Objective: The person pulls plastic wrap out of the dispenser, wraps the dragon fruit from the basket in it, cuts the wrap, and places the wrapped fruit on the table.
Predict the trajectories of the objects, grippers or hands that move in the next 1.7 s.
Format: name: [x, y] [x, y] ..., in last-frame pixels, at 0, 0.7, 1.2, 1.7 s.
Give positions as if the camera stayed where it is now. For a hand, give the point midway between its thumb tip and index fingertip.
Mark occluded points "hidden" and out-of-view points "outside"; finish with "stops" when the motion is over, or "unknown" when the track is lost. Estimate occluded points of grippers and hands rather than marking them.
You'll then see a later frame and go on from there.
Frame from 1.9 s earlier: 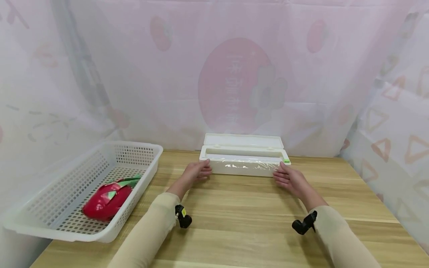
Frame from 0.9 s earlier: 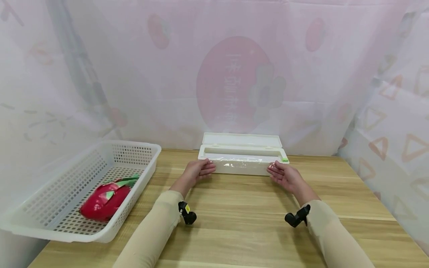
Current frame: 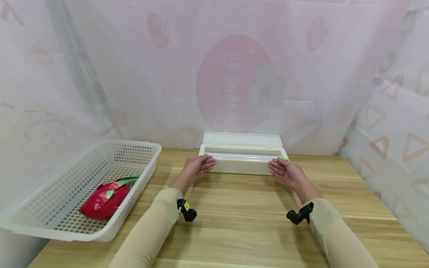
left hand: [205, 155] [204, 150] [204, 146] [204, 141]
right hand: [268, 158] [271, 154] [274, 150] [276, 146]

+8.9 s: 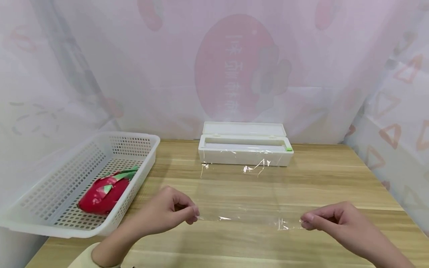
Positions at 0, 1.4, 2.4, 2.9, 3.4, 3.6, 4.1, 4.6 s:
clear plastic wrap sheet: [247, 192] [246, 204] stops
left hand: [191, 216] [188, 237] [201, 220] [201, 222] [199, 224] [198, 225] unknown
right hand: [299, 218] [293, 245] [287, 226] [280, 224] [283, 226] stops

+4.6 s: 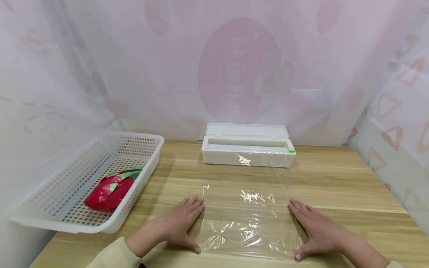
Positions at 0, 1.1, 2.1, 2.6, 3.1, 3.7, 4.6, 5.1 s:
red and green dragon fruit: [111, 192] [111, 192] [111, 192] [111, 192] [111, 192] [111, 192] [108, 183] [108, 175]
left hand: [197, 225] [184, 212] [124, 166] [117, 176] [116, 182] [116, 183] [112, 178] [112, 175]

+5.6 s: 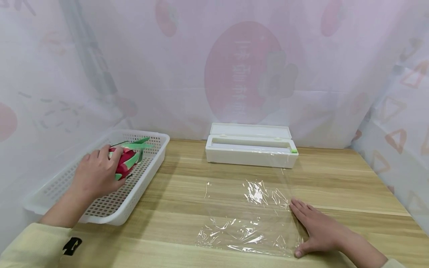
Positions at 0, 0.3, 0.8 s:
red and green dragon fruit: [117, 162] [117, 158] [121, 155]
left hand: [118, 164] [118, 157] [121, 154]

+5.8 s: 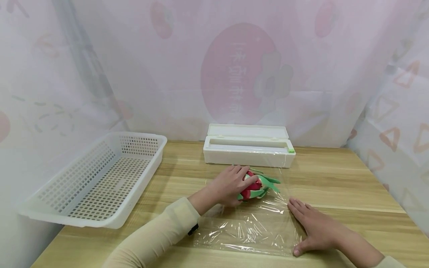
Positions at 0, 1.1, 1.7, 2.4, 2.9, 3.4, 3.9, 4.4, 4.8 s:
left hand: [244, 189] [247, 189] [246, 193] [230, 192] [216, 203] [204, 221] [201, 235] stops
right hand: [284, 225] [284, 225] [285, 225] [287, 227] [288, 231] [285, 237] [285, 246] stops

